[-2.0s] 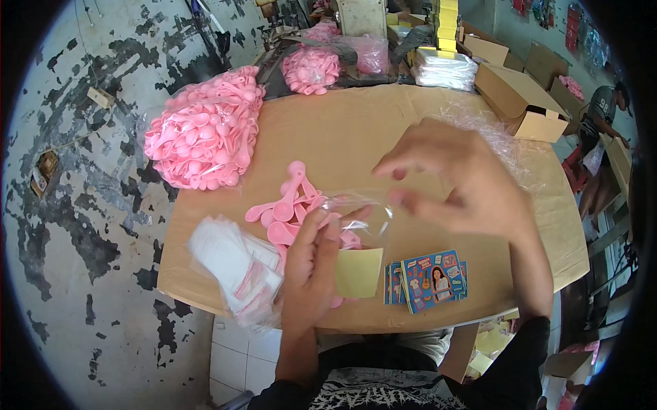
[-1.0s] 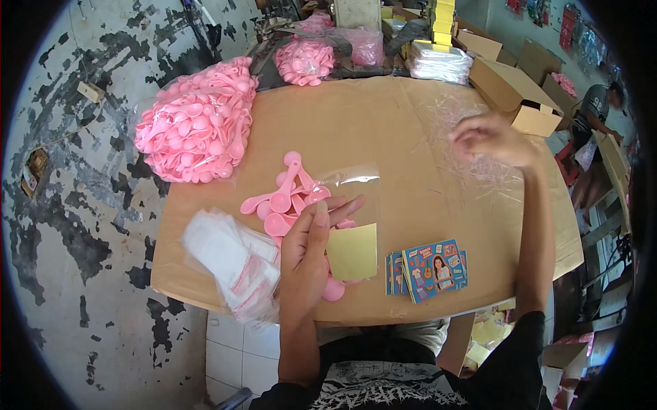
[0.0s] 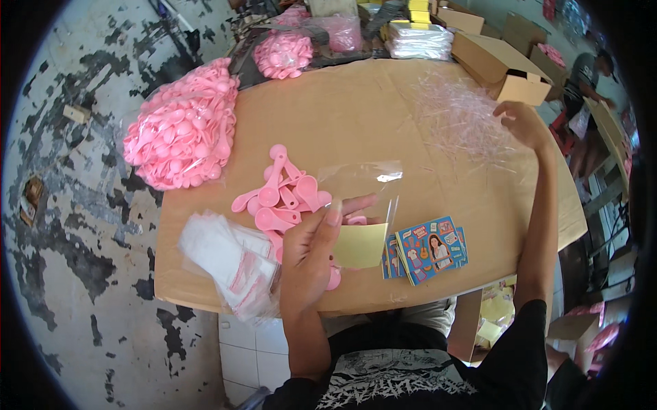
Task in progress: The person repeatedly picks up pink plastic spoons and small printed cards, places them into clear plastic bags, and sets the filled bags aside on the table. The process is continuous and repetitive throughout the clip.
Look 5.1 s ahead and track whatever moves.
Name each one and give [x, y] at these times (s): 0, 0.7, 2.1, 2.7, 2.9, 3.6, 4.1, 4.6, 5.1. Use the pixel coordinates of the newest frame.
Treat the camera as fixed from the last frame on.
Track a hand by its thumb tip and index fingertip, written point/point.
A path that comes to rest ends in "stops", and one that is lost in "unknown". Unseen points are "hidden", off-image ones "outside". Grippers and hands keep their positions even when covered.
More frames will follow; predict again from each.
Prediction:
clear bag packed with card and spoon: [360, 228] [371, 231] [389, 235] hidden hidden hidden hidden hidden hidden
clear plastic bag: hidden hidden hidden hidden hidden [202, 218] [314, 241] [297, 235] [262, 228]
blue printed card with yellow back: [431, 249] [431, 249] [431, 249] [431, 249] [431, 249] [431, 249] [434, 241] [403, 205] [365, 210]
left hand: [330, 208]/[363, 203] [332, 199]/[359, 189] [388, 251]/[367, 218] [236, 346]/[219, 332] [239, 287]/[230, 271] [254, 291]/[229, 259] [316, 234]/[317, 212] [303, 220]/[315, 214] [322, 219]/[317, 201]
right hand: [504, 114]/[500, 112] [377, 225]/[366, 211] [417, 231]/[412, 231] [427, 244]/[419, 227] [255, 243]/[255, 228] [245, 235]/[255, 237] [432, 247]/[427, 225] [401, 197]/[401, 199] [370, 214]/[364, 208]

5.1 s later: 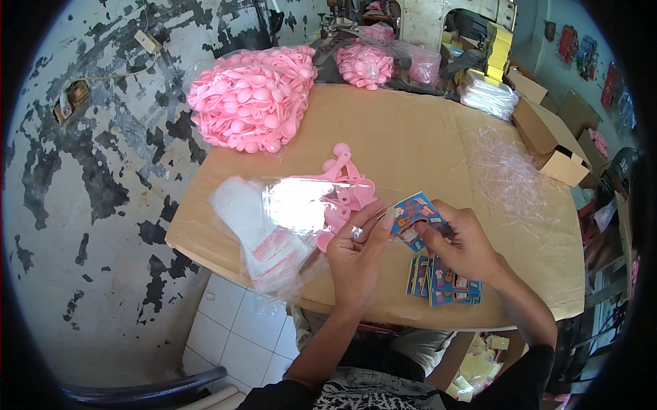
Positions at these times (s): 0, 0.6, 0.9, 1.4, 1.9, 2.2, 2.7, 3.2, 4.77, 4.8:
clear plastic bag: [318, 208] [353, 213] [405, 264] [309, 259] [319, 232] [353, 228] [510, 169] [399, 175] [407, 202] [406, 202]
blue printed card with yellow back: [419, 221] [398, 241] [393, 259] [287, 264] [299, 236] [333, 233] [490, 170] [401, 192] [402, 215] [400, 214]
pink plastic spoon: [336, 171] [336, 171] [336, 171] [336, 171] [381, 170] [427, 218] [497, 177] hidden [426, 211] [425, 210]
left hand: [379, 218]/[375, 203] [409, 249]/[399, 207] [363, 258]/[371, 216] [327, 278]/[301, 235] [326, 239]/[300, 205] [356, 239]/[331, 194] [395, 308]/[409, 270] [420, 186]/[427, 166] [407, 176]/[415, 186] [409, 175]/[418, 185]
right hand: [420, 227]/[415, 221] [414, 252]/[407, 242] [397, 264]/[396, 257] [356, 198]/[354, 194] [386, 173]/[383, 168] [440, 221]/[434, 206] [520, 171]/[530, 165] [428, 102]/[435, 103] [427, 168]/[428, 160] [427, 169]/[428, 161]

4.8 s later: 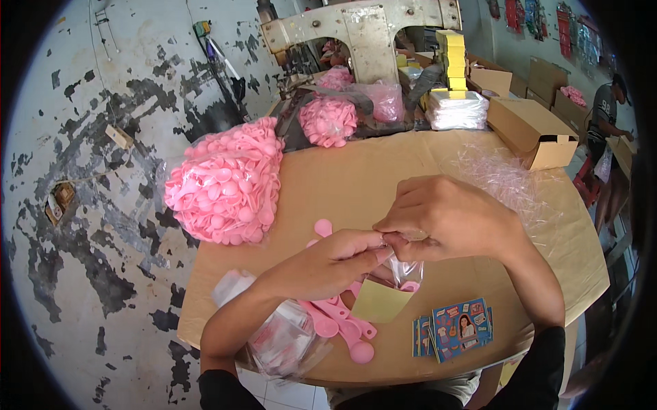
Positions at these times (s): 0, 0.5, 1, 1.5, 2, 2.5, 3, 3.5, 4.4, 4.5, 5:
clear plastic bag: [387, 283] [389, 288] [387, 247] [381, 254] [377, 250] [362, 222] [358, 218] [363, 218] [366, 230] [366, 232] [359, 235]
blue printed card with yellow back: [381, 301] [381, 306] [384, 276] [376, 278] [373, 275] [367, 248] [357, 243] [364, 231] [364, 236] [366, 238] [356, 241]
pink plastic spoon: [408, 287] [409, 293] [411, 255] [403, 259] [401, 255] [393, 233] [385, 212] [376, 190] [373, 192] [376, 194] [374, 204]
left hand: [385, 255]/[398, 257] [383, 267]/[397, 258] [373, 221]/[395, 205] [373, 230]/[390, 212] [366, 224]/[387, 203] [334, 182]/[346, 157] [351, 186]/[372, 176] [343, 186]/[358, 176] [346, 197]/[361, 185] [346, 201]/[360, 194] [332, 208]/[351, 209]
right hand: [401, 246]/[401, 236] [402, 242]/[404, 232] [476, 151]/[472, 159] [439, 220]/[427, 209] [477, 150]/[475, 130] [375, 204]/[371, 196] [381, 199]/[374, 195] [384, 181]/[376, 180] [407, 191]/[386, 193] [411, 194]/[389, 197] [411, 202]/[388, 208]

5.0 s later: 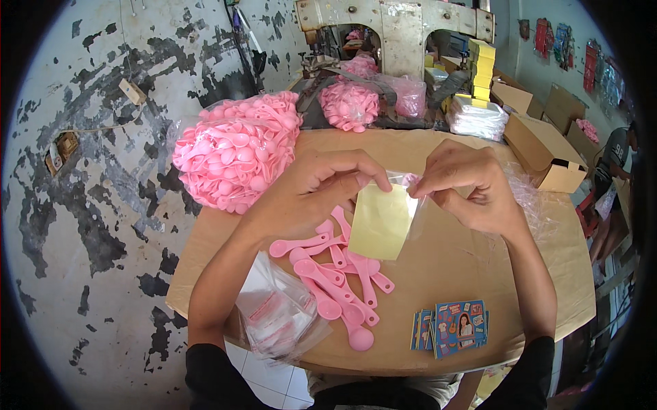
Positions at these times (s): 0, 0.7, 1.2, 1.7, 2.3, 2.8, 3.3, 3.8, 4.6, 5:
clear plastic bag: [385, 216] [523, 275] hidden hidden hidden hidden hidden hidden hidden hidden
blue printed card with yellow back: [381, 221] [513, 287] hidden hidden hidden hidden hidden hidden hidden hidden
clear plastic bag: hidden hidden hidden hidden hidden hidden hidden [278, 261] [376, 186] [342, 100]
blue printed card with yellow back: [460, 327] [460, 327] [460, 327] [460, 327] [460, 327] [460, 327] [460, 327] [460, 327] [450, 311] [443, 188]
left hand: [363, 184]/[381, 189] [344, 189]/[359, 155] [230, 337]/[250, 262] [271, 334]/[236, 304] [222, 276]/[208, 256] [268, 276]/[251, 249] [247, 281]/[235, 258] [277, 325]/[275, 312] [386, 184]/[395, 173] [367, 109]/[366, 100]
right hand: [439, 192]/[419, 193] [543, 265]/[548, 218] [575, 335]/[579, 313] [265, 287]/[272, 266] [322, 355]/[279, 313] [331, 332]/[291, 306] [289, 289]/[286, 265] [303, 255]/[304, 254] [459, 309]/[463, 295] [459, 200]/[448, 199]

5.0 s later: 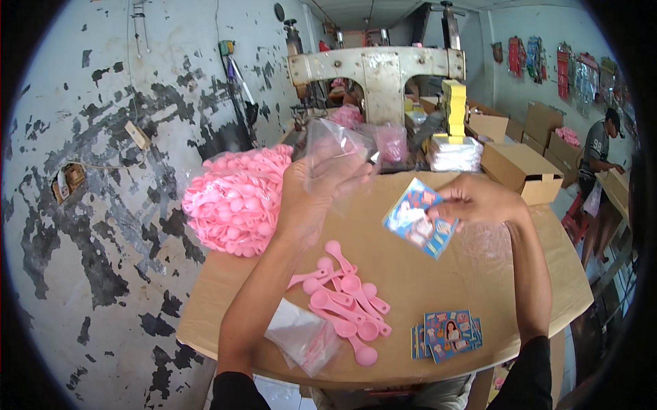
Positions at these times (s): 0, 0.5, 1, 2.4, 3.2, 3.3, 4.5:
clear plastic bag: [339, 156] [281, 143] [319, 149] [345, 219] [305, 233] [316, 243] [329, 237]
blue printed card with yellow back: [422, 217] [440, 298] [377, 164] [343, 223] [282, 226] [295, 236] [306, 238]
pink plastic spoon: [360, 296] [360, 296] [360, 296] [360, 296] [360, 296] [354, 294] [353, 234]
left hand: [358, 163]/[356, 154] [330, 139]/[343, 139] [333, 150]/[351, 149] [365, 228]/[360, 211] [311, 253]/[294, 216] [320, 256]/[305, 223] [326, 250]/[314, 219]
right hand: [435, 224]/[428, 226] [451, 289]/[449, 283] [385, 169]/[377, 170] [361, 231]/[350, 226] [361, 293]/[374, 289] [359, 301]/[369, 290] [378, 231]/[374, 218]

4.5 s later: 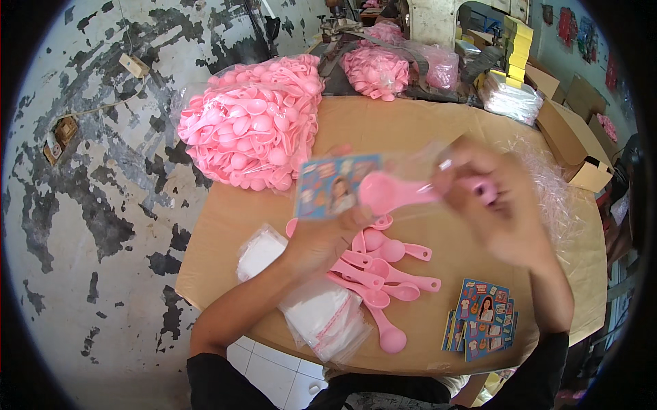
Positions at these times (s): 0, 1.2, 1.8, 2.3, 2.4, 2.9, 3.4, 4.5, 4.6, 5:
clear plastic bag: [372, 184] [433, 218] [436, 238] [439, 200] [434, 193] [428, 183] [429, 178] [428, 188] [429, 194] [428, 197]
blue printed card with yellow back: [337, 188] [428, 252] [430, 274] [432, 238] [428, 230] [425, 224] [424, 217] [426, 206] [426, 211] [425, 211]
pink plastic spoon: [416, 192] [429, 215] [430, 241] [432, 211] [428, 203] [422, 193] [423, 189] [430, 165] [432, 164] [435, 172]
left hand: [364, 204]/[348, 150] [422, 166]/[436, 160] [435, 180]/[453, 183] [426, 152]/[444, 152] [420, 146]/[440, 147] [402, 126]/[421, 124] [406, 127]/[422, 118] [420, 146]/[431, 131] [423, 151]/[430, 131] [419, 162]/[435, 143]
right hand: [452, 191]/[446, 168] [448, 160]/[450, 137] [502, 133]/[501, 143] [537, 133]/[528, 114] [528, 137]/[515, 118] [512, 143]/[519, 145] [486, 133]/[477, 120] [451, 158]/[433, 147] [454, 156]/[435, 143] [469, 167]/[445, 151]

